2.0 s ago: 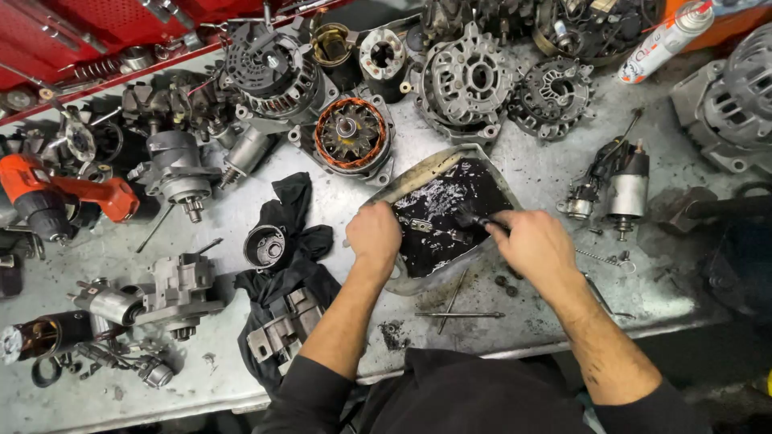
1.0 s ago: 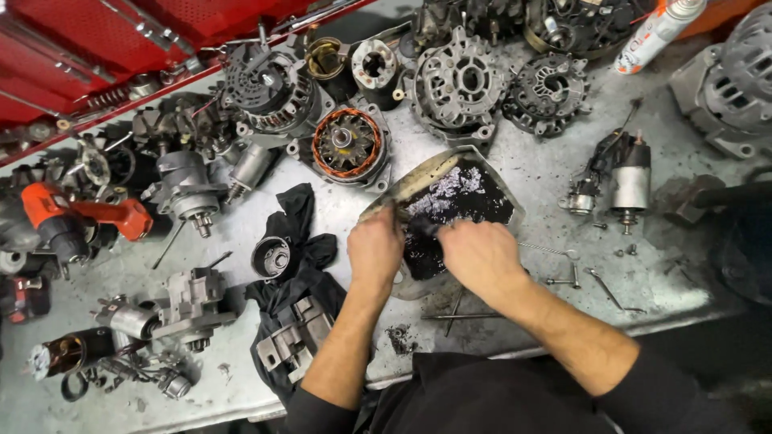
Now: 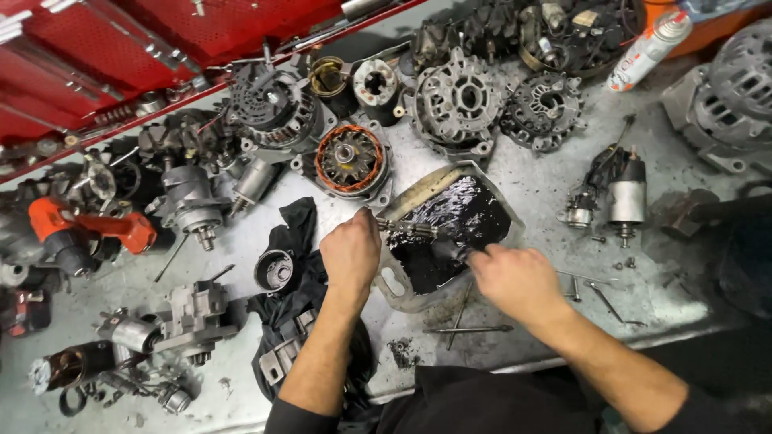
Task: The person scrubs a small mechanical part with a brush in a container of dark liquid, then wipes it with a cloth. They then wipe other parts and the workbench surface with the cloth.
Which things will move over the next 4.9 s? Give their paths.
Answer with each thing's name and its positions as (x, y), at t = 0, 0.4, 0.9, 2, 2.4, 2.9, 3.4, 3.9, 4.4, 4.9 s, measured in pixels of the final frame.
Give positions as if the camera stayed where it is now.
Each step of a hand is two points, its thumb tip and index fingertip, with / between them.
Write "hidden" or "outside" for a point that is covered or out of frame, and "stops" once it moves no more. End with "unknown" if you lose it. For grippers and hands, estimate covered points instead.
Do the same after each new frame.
black-handled cleaning brush: (463, 253) (466, 241) (464, 253) (459, 240) (469, 235) (459, 236) (487, 232) (467, 235) (449, 242) (470, 224)
small metal fork lever: (405, 228) (400, 239) (405, 238) (382, 236) (377, 232) (374, 227) (383, 227) (405, 240) (414, 243) (425, 242)
left hand: (373, 218)/(366, 223) (369, 222)/(365, 212) (375, 218)/(368, 211) (383, 235)/(377, 224) (367, 233)/(367, 223) (369, 226)/(358, 222) (373, 221)/(358, 218) (416, 240)/(404, 229) (428, 250)/(415, 226) (425, 254)/(425, 230)
right hand: (477, 266)/(481, 265) (472, 254)/(474, 243) (476, 262)/(484, 264) (466, 244)/(474, 248) (473, 241)/(478, 237) (466, 247)/(469, 241) (495, 245)/(497, 236) (471, 246)/(474, 235) (458, 254)/(458, 241) (470, 232)/(477, 222)

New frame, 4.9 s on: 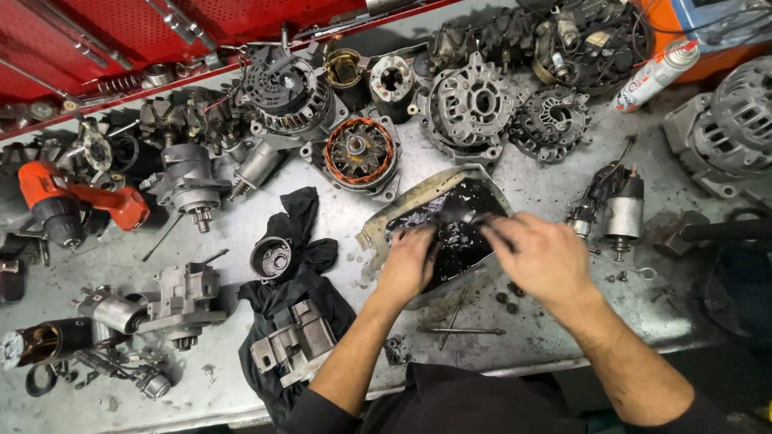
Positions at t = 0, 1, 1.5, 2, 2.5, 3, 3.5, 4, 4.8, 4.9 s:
black-handled cleaning brush: (485, 224) (505, 221) (486, 228) (521, 237) (511, 236) (524, 245) (517, 245) (544, 246) stops
small metal fork lever: (432, 241) (432, 230) (439, 224) (442, 223) (407, 233) (254, 225) (271, 262) (286, 294) stops
left hand: (431, 253)/(433, 229) (424, 254)/(438, 228) (426, 253)/(444, 223) (426, 242)/(437, 223) (405, 243)/(415, 223) (257, 233)/(252, 219) (288, 297)/(294, 277) (446, 252)/(438, 241) (465, 236)/(464, 240) (465, 236)/(463, 239)
right hand: (484, 233)/(491, 224) (510, 237)/(510, 228) (499, 244)/(495, 236) (523, 254)/(523, 242) (511, 246)/(516, 234) (532, 259)/(539, 246) (525, 255)/(536, 243) (549, 257)/(557, 242) (559, 257)/(563, 242) (558, 256)/(564, 243)

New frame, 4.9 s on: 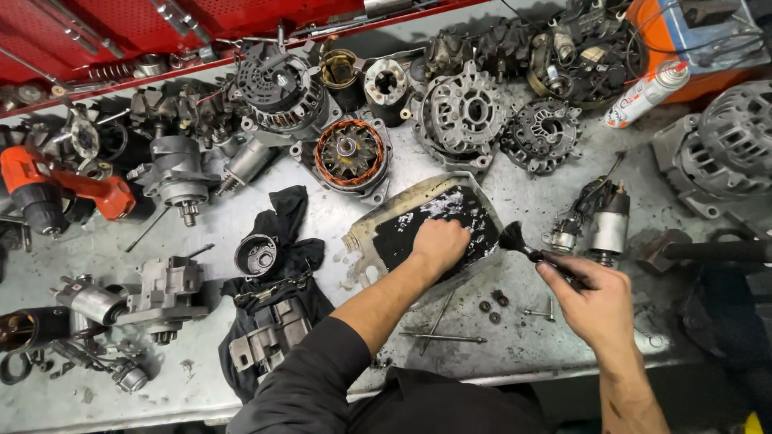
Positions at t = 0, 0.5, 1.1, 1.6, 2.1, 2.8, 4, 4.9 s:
black-handled cleaning brush: (536, 256) (535, 258) (533, 258) (503, 248) (455, 242) (471, 234) (435, 265) (465, 251)
left hand: (455, 243)/(453, 246) (455, 235)/(454, 238) (457, 229)/(455, 226) (413, 242)/(406, 236) (380, 235)/(403, 223) (392, 238)/(410, 223) (396, 241)/(407, 230) (399, 239)/(399, 222)
right hand: (544, 268)/(551, 256) (542, 271)/(550, 257) (540, 272)/(548, 257) (508, 259)/(517, 248) (469, 252)/(470, 256) (469, 244)/(475, 242) (444, 280)/(447, 275) (468, 256)/(473, 251)

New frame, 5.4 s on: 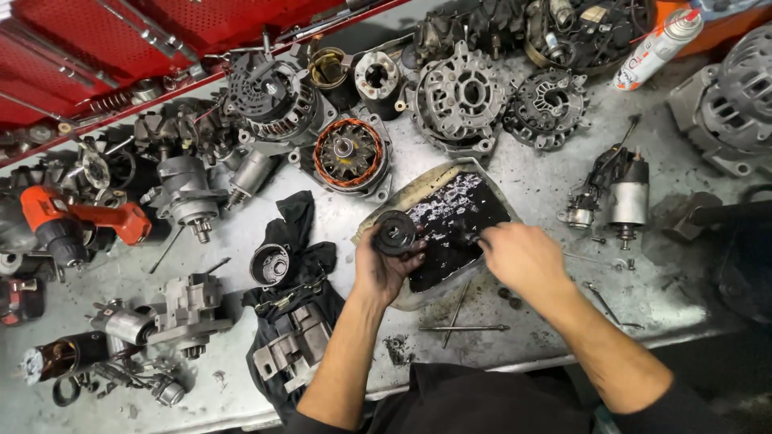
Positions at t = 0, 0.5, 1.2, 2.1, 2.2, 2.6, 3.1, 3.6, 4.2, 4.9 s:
black-handled cleaning brush: (480, 240) (458, 226) (422, 258) (435, 270) (457, 259) (452, 268) (455, 250) (477, 239) (417, 270) (436, 239)
round metal starter drive gear: (394, 233) (403, 240) (405, 252) (418, 252) (425, 252) (423, 250) (425, 254) (404, 245) (402, 250) (422, 250)
left hand: (378, 225)/(405, 221) (377, 227)/(406, 222) (396, 229)/(411, 233) (406, 232)/(425, 231) (409, 233)/(429, 230) (410, 231)/(431, 229) (411, 237)/(434, 235) (385, 228)/(414, 221) (387, 228)/(405, 226) (406, 231)/(426, 229)
right hand: (486, 244)/(491, 246) (464, 234)/(470, 233) (432, 267)/(439, 271) (444, 278)/(451, 281) (466, 263)/(473, 271) (462, 272)/(470, 279) (459, 254)/(469, 261) (481, 243)/(490, 247) (422, 276)/(425, 273) (444, 246)/(451, 253)

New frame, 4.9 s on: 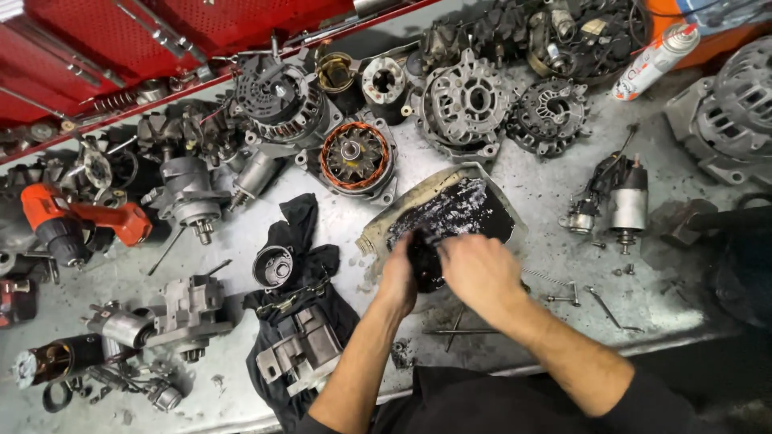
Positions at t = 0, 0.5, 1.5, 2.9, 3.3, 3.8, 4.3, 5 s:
black-handled cleaning brush: (437, 244) (439, 247) (426, 277) (464, 266) (452, 273) (473, 232) (445, 268) (431, 275)
round metal starter drive gear: (421, 256) (426, 252) (417, 247) (426, 249) (420, 249) (409, 246) (412, 247) (418, 248)
left hand: (406, 236)/(425, 235) (414, 234)/(434, 240) (402, 229)/(419, 235) (409, 238)/(436, 242) (407, 235)/(430, 239) (389, 229)/(417, 226) (394, 231)/(416, 229) (406, 237)/(427, 245)
right hand: (445, 250)/(451, 258) (443, 252)/(451, 254) (436, 285)/(438, 280) (465, 271)/(472, 271) (456, 280)/(461, 272) (485, 239)/(492, 241) (453, 276)/(460, 279) (435, 281)/(444, 281)

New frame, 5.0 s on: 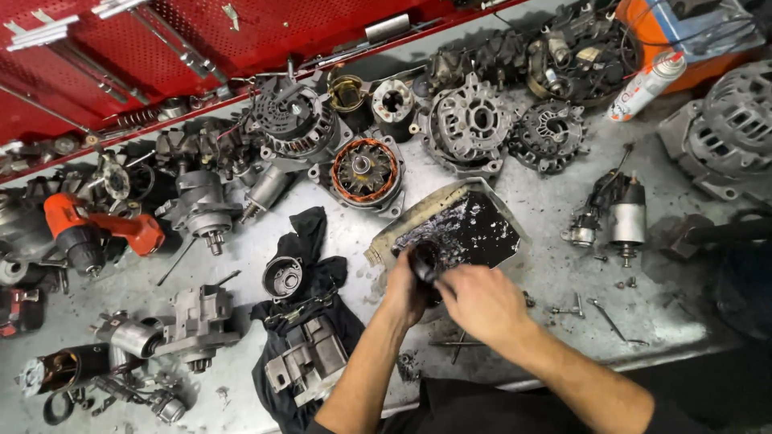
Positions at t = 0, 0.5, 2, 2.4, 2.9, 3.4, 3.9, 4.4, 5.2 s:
black-handled cleaning brush: (437, 281) (444, 291) (489, 280) (495, 281) (489, 269) (480, 258) (467, 275) (477, 268) (480, 275)
round metal starter drive gear: (422, 258) (423, 257) (408, 261) (417, 256) (417, 254) (423, 260) (428, 265) (434, 271) (423, 269)
left hand: (411, 246)/(432, 255) (409, 240)/(432, 242) (390, 244)/(407, 236) (395, 240)/(423, 250) (395, 248)/(428, 244) (409, 254)/(428, 242) (406, 253)/(430, 249) (417, 259)/(436, 253) (412, 266)/(422, 253)
right hand: (440, 287)/(450, 288) (450, 300)/(456, 295) (499, 290)/(503, 284) (504, 292)/(512, 284) (491, 274)/(500, 269) (484, 264)/(491, 263) (476, 284)/(479, 282) (479, 273)/(490, 275) (484, 285)/(493, 287)

